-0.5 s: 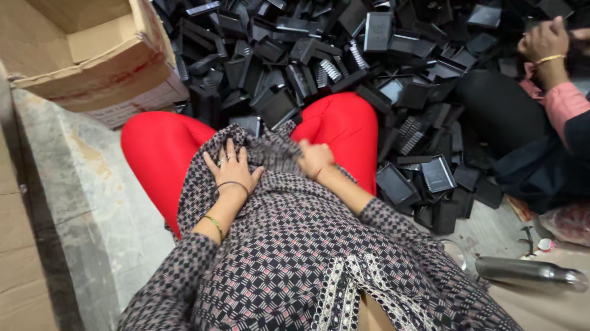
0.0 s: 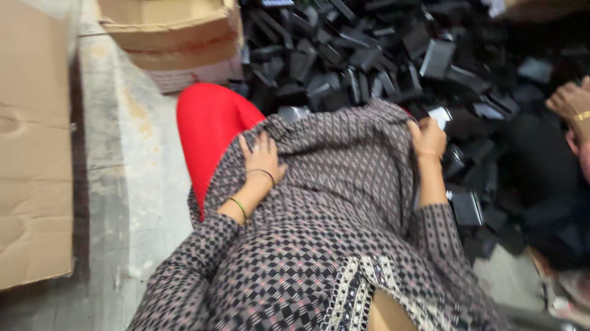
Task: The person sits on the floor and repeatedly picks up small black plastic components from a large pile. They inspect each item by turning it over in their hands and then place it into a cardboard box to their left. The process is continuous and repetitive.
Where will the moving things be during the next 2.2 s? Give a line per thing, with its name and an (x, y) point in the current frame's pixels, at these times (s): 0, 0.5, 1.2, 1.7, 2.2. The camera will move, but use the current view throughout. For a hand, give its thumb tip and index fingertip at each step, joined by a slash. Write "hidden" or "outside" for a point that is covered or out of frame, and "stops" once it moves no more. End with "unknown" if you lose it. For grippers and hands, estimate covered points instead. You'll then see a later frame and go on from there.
open cardboard box: (177, 39) (177, 39) (185, 15) outside outside
small black plastic component: hidden hidden (217, 51) (208, 30) hidden
left hand: (286, 166)/(270, 137) (198, 36)/(169, 20) (216, 62)/(196, 62) (214, 53)/(198, 39) outside
right hand: (408, 119)/(422, 123) (340, 92)/(352, 74) (244, 77)/(242, 66) (232, 76)/(227, 61) (200, 72)/(192, 59)

